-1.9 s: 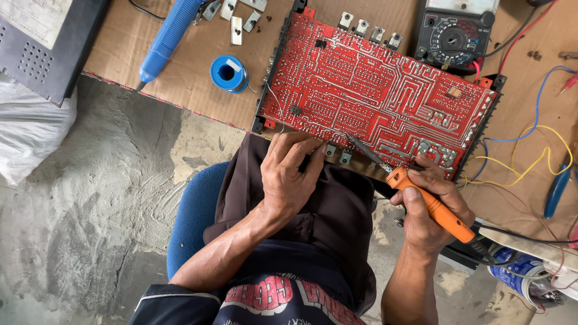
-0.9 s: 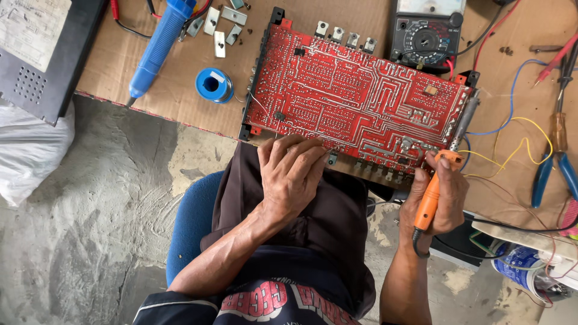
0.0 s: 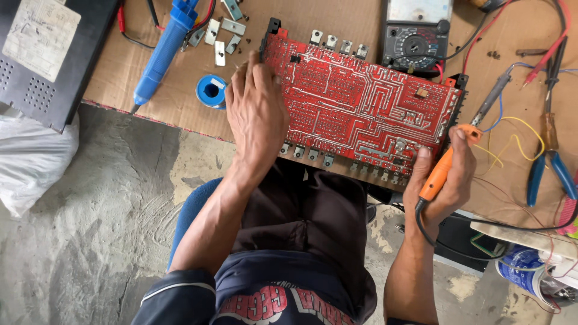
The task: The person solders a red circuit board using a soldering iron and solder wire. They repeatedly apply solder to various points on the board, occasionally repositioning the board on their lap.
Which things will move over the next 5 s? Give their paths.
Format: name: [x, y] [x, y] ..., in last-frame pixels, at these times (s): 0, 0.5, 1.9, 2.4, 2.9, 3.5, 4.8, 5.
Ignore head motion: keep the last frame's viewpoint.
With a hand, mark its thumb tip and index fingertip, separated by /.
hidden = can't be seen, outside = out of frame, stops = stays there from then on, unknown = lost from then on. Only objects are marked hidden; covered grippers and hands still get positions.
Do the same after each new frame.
orange soldering iron: [459, 144] [468, 159] [473, 154] [449, 190] [440, 174] [444, 165] [440, 194] [430, 197]
thin silver solder wire: hidden hidden [266, 97] [274, 98] [271, 102] [273, 103] [288, 89] [296, 96]
left hand: [274, 80]/[271, 79] [258, 73]/[259, 71] [276, 78]/[273, 75] [366, 126]/[359, 124] [362, 132]/[357, 133] [364, 135]/[358, 133] [373, 112]/[368, 105] [383, 115]/[377, 114]
right hand: [428, 148]/[460, 138] [439, 159]/[474, 154] [447, 165]/[477, 151] [451, 188]/[459, 188] [423, 175]/[442, 168] [422, 170]/[446, 163] [428, 203]/[452, 194] [430, 200]/[439, 194]

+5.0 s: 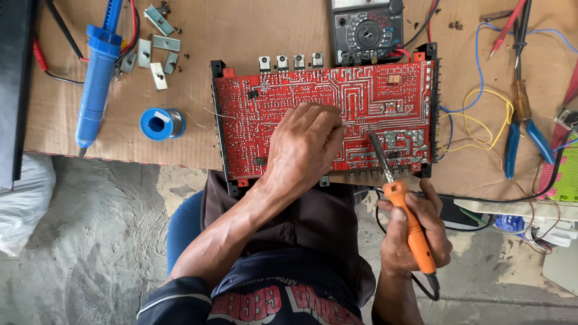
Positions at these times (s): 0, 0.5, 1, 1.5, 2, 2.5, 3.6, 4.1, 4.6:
orange soldering iron: [401, 203] [394, 195] [392, 193] [393, 193] [393, 193] [392, 193] [388, 193] [388, 193] [398, 196]
right hand: [401, 208]/[410, 199] [396, 198]/[404, 191] [395, 197]/[404, 191] [396, 197]/[404, 190] [395, 196]/[403, 188] [394, 197]/[402, 190] [388, 199]/[394, 191] [388, 199]/[394, 191] [398, 201]/[405, 195]

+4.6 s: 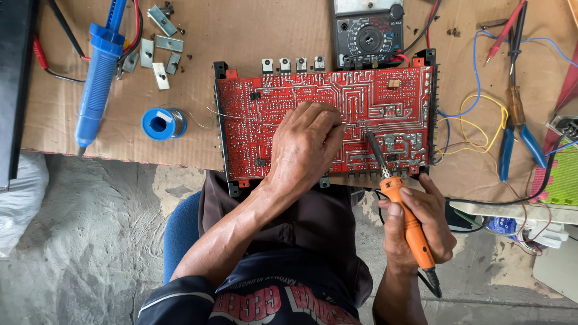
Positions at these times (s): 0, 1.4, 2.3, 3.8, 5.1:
orange soldering iron: [398, 199] [397, 195] [397, 194] [402, 194] [410, 197]
right hand: [398, 204]/[405, 198] [400, 199]/[404, 191] [396, 200]/[403, 192] [402, 201]/[405, 188] [411, 205]/[418, 190]

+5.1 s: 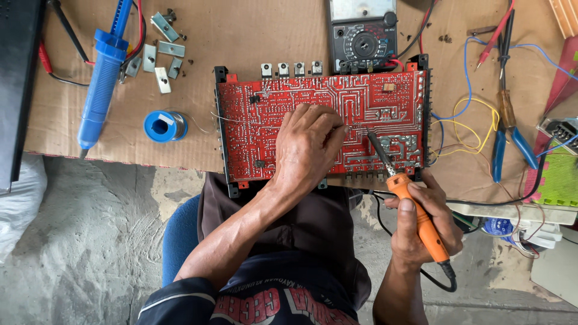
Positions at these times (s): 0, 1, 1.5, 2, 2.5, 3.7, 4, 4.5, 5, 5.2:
orange soldering iron: [406, 195] [399, 192] [400, 192] [400, 192] [408, 196] [405, 194] [405, 194] [402, 192] [401, 193] [394, 196]
right hand: [407, 202]/[414, 188] [400, 199]/[404, 187] [400, 198]/[403, 187] [399, 198]/[403, 187] [412, 201]/[416, 190] [406, 201]/[410, 187] [405, 202]/[409, 189] [402, 200]/[406, 188] [400, 199]/[404, 186] [392, 197]/[397, 185]

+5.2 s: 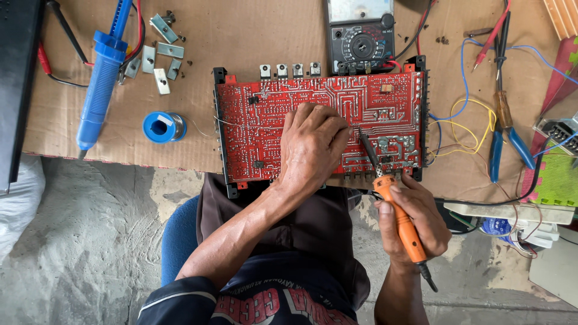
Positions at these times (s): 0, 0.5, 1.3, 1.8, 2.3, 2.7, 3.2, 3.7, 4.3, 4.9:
orange soldering iron: [391, 197] [400, 192] [409, 201] [427, 179] [428, 182] [424, 190] [416, 205] [327, 232] [426, 170] [430, 170]
red circuit board: [320, 126] [320, 126] [320, 126] [325, 131] [330, 134] [329, 139] [324, 153] [314, 159] [317, 150] [323, 144]
thin silver solder wire: [250, 126] [250, 127] [247, 127] [229, 133] [206, 148] [207, 153] [195, 173] [231, 206] [199, 150] [205, 130]
left hand: [350, 128]/[345, 127] [349, 129]/[345, 128] [347, 127]/[341, 126] [302, 132]/[302, 125] [207, 154]/[209, 150] [210, 153]/[209, 150] [206, 185]/[208, 188] [298, 243]/[298, 234] [230, 175]/[228, 170] [234, 167]/[233, 159]
right hand: [389, 198]/[395, 186] [400, 199]/[404, 187] [409, 208]/[416, 194] [394, 187]/[417, 174] [396, 183]/[415, 171] [396, 191]/[410, 177] [385, 207]/[400, 196] [307, 237]/[313, 239] [399, 171]/[416, 168] [403, 171]/[418, 168]

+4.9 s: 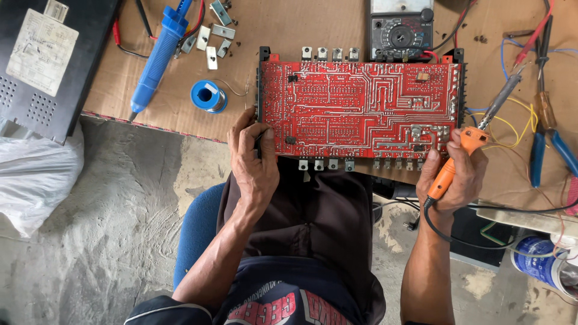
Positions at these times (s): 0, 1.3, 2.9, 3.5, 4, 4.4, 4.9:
orange soldering iron: [466, 148] [469, 155] [448, 158] [445, 159] [441, 163] [345, 204] [357, 199]
red circuit board: [359, 109] [358, 106] [352, 108] [353, 108] [349, 106] [344, 108] [344, 108]
thin silver solder wire: [247, 95] [247, 84] [237, 95] [185, 80] [247, 210] [250, 175] [255, 173]
left hand: [269, 134]/[269, 128] [264, 118]/[261, 117] [232, 100]/[228, 96] [96, 11]/[96, 22] [222, 210]/[223, 201] [305, 211]/[305, 205] [312, 208]/[309, 202]
right hand: [436, 151]/[453, 146] [440, 156]/[455, 150] [416, 164]/[436, 158] [418, 164]/[434, 157] [408, 170]/[426, 163] [332, 223]/[335, 214] [341, 210]/[346, 208]

